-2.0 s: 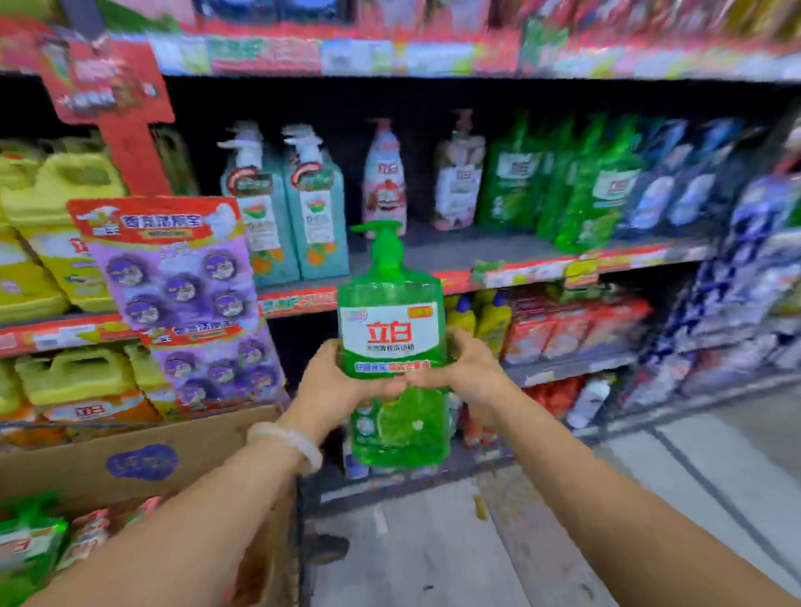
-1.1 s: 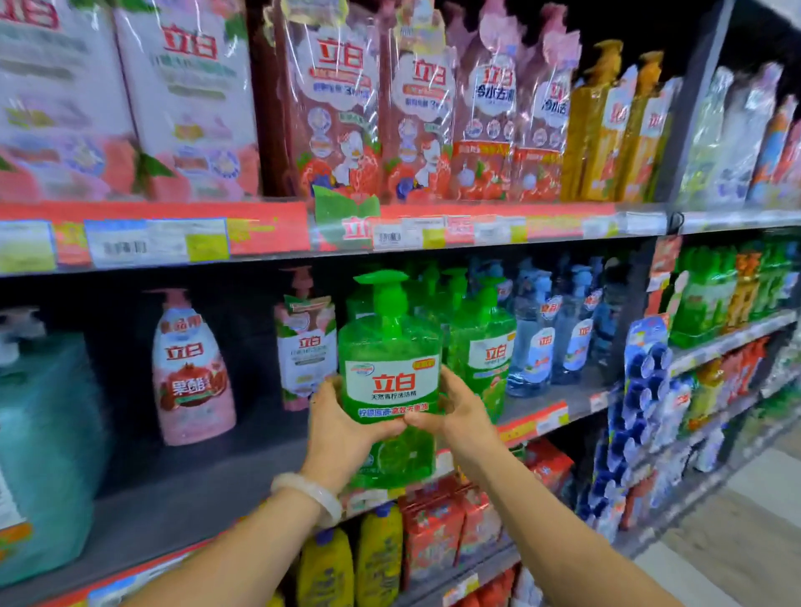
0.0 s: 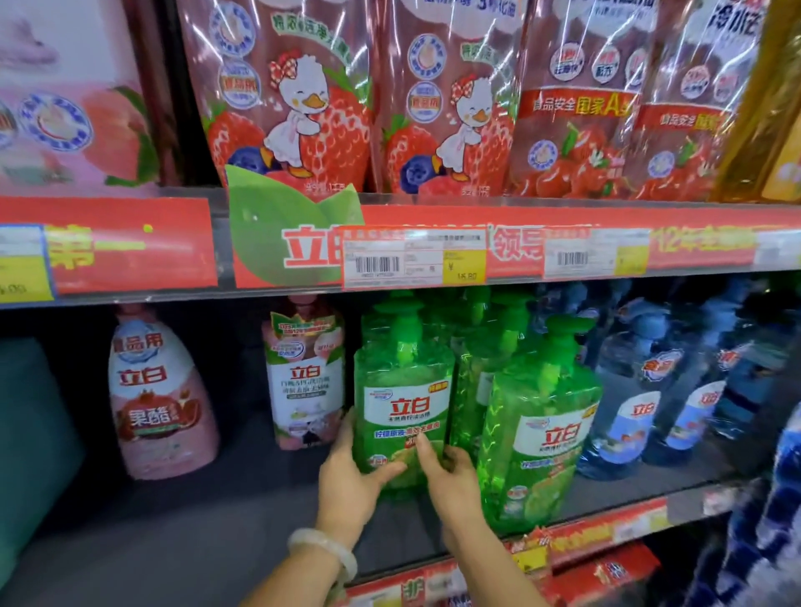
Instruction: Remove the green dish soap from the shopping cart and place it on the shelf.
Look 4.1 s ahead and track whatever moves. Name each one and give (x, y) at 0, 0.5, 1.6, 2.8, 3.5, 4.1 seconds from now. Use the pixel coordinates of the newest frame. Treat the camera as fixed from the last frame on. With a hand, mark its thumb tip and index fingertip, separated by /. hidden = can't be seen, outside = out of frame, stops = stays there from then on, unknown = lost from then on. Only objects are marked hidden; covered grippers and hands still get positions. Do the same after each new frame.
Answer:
green dish soap pump bottle: (403, 411) (407, 406) (376, 359) stops
left hand: (405, 467)/(364, 409) (409, 462)/(365, 412) outside unknown
right hand: (414, 435)/(436, 443) (420, 427)/(442, 439) outside unknown

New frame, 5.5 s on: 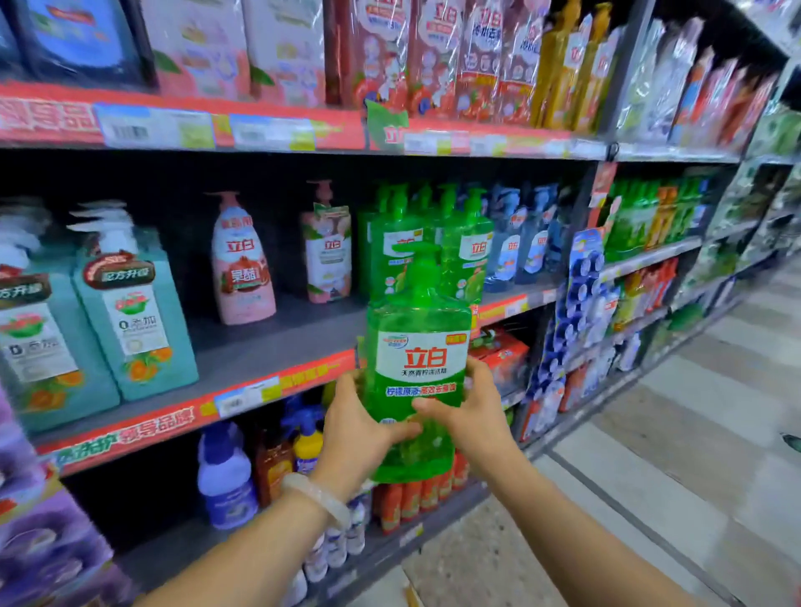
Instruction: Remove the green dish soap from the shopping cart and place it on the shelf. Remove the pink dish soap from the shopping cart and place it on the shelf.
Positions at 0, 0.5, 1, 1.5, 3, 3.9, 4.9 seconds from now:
green dish soap pump bottle: (417, 379) (407, 268) (409, 273) (412, 272) hidden hidden hidden
left hand: (423, 432)/(374, 377) (417, 292)/(384, 266) (422, 296)/(388, 271) (424, 293)/(393, 271) outside outside outside
right hand: (415, 407)/(445, 361) (411, 281)/(429, 252) (413, 285)/(426, 260) (420, 282)/(435, 279) outside outside outside

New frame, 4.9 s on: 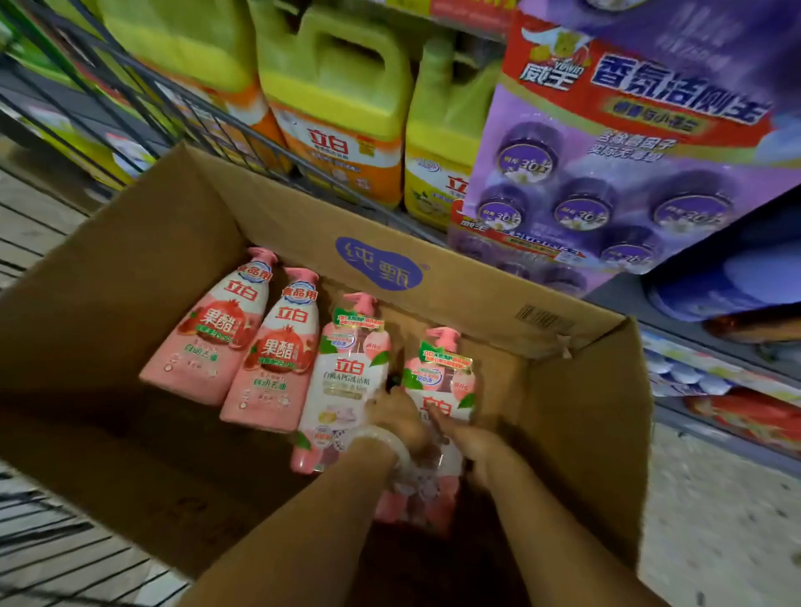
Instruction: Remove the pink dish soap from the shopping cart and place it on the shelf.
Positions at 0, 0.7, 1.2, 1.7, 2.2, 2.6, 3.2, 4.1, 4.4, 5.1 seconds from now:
pink peach dish soap pump bottle: (429, 432) (445, 427) hidden hidden hidden hidden hidden hidden hidden hidden
left hand: (438, 441)/(399, 397) (440, 445)/(414, 388) unknown
right hand: (414, 397)/(422, 415) (437, 415)/(461, 397) outside unknown

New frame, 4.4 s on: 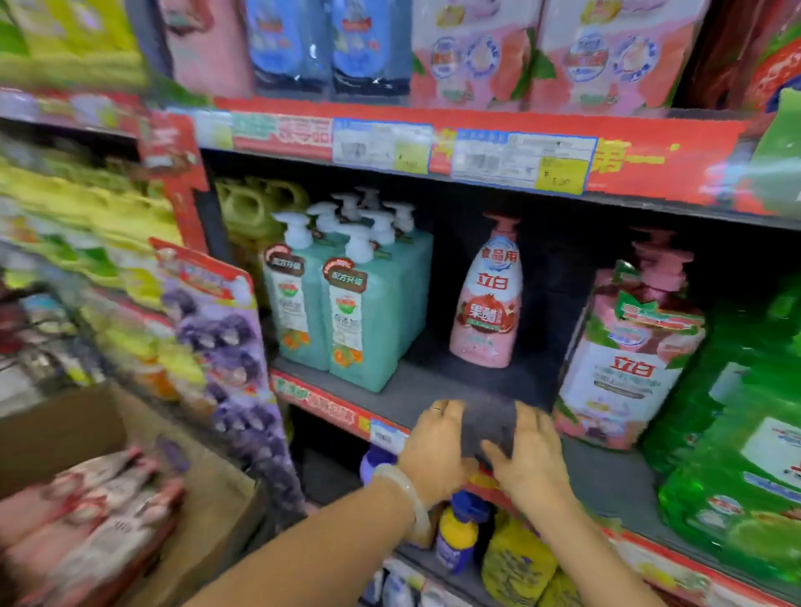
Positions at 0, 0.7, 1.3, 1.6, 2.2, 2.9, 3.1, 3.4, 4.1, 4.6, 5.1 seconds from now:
pink peach dish soap pump bottle: (106, 538) (106, 538) (106, 538) (106, 538) (109, 555) (80, 561) (91, 530) (151, 506) (499, 531) (587, 401) (596, 406)
left hand: (474, 451)/(464, 405) (18, 529)/(20, 479) outside (26, 563)/(24, 528) (109, 537)/(106, 533) (78, 553)/(85, 531) (65, 535)/(70, 505) (80, 541)/(110, 464) outside/(423, 510) (570, 411)/(549, 348) (585, 417)/(557, 351)
right hand: (484, 440)/(515, 402) (37, 525)/(101, 456) (27, 553)/(79, 498) (70, 556)/(120, 514) (102, 539)/(113, 537) (57, 550)/(101, 536) (55, 529)/(114, 506) (92, 525)/(159, 490) (429, 584)/(535, 542) (566, 410)/(630, 378) (592, 420)/(631, 382)

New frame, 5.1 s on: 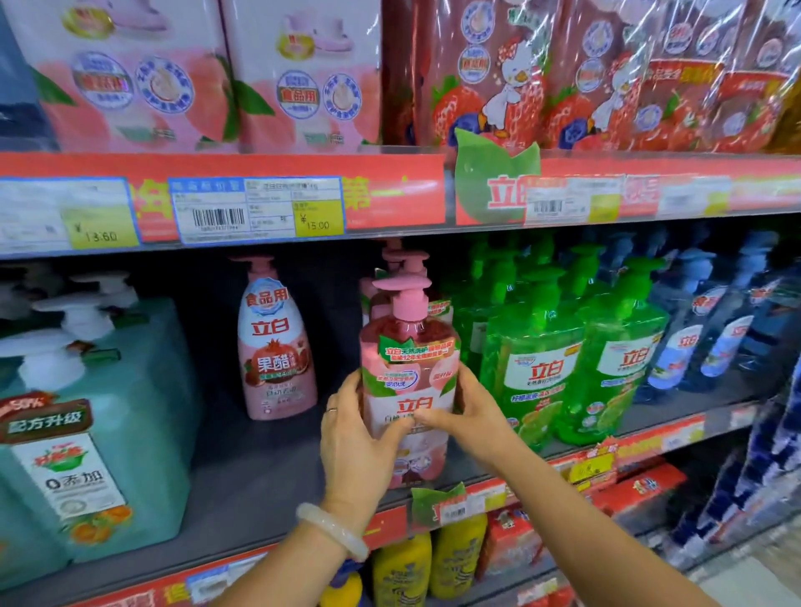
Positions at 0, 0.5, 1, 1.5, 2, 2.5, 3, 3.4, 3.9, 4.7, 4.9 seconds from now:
pink peach dish soap pump bottle: (408, 394) (423, 388) (437, 390) (437, 399) stops
left hand: (413, 418)/(366, 370) (422, 445)/(395, 380) (436, 439)/(402, 376) (407, 499)/(382, 449) outside outside outside outside outside outside outside
right hand: (418, 415)/(429, 368) (427, 418)/(438, 435) (442, 414)/(454, 442) (423, 489)/(431, 454) outside outside outside outside outside outside outside

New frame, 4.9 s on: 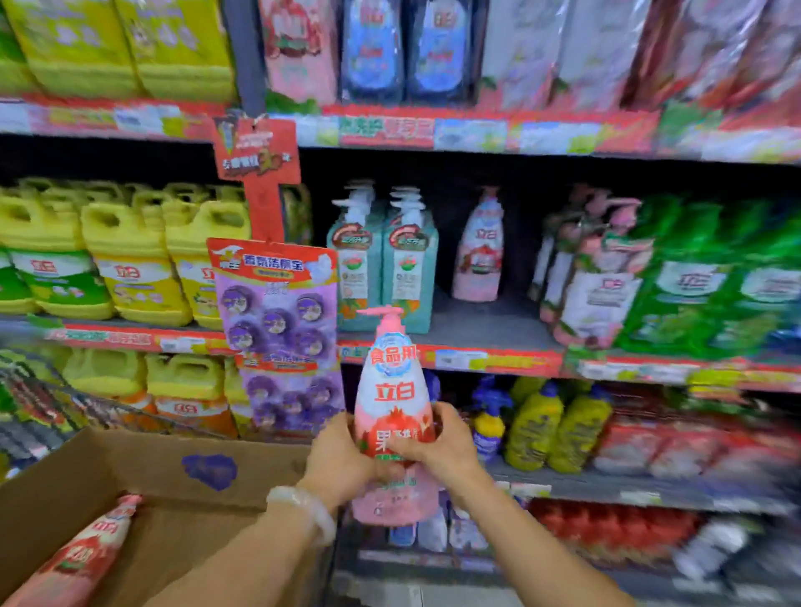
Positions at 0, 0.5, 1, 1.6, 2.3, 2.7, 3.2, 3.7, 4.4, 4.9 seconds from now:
pink pomegranate dish soap bottle: (394, 428) (513, 307) (490, 271) (492, 263) (492, 268) (492, 268) hidden hidden hidden hidden
pink pomegranate dish soap bottle: (78, 561) (78, 561) (78, 561) (78, 561) (78, 561) (78, 561) (78, 561) (85, 557) (142, 583) (139, 537)
left hand: (406, 480)/(374, 438) (520, 350)/(486, 314) (495, 303)/(471, 282) (494, 296)/(469, 269) (445, 385)/(439, 362) (361, 450)/(355, 430) (144, 527)/(135, 509) (57, 554)/(40, 543) (124, 581)/(122, 578) (109, 559)/(115, 534)
right hand: (387, 448)/(413, 414) (507, 330)/(532, 302) (487, 294)/(504, 270) (483, 287)/(504, 271) (455, 368)/(458, 351) (366, 456)/(371, 439) (181, 516)/(199, 487) (69, 569)/(102, 559) (115, 577)/(141, 576) (109, 542)/(147, 520)

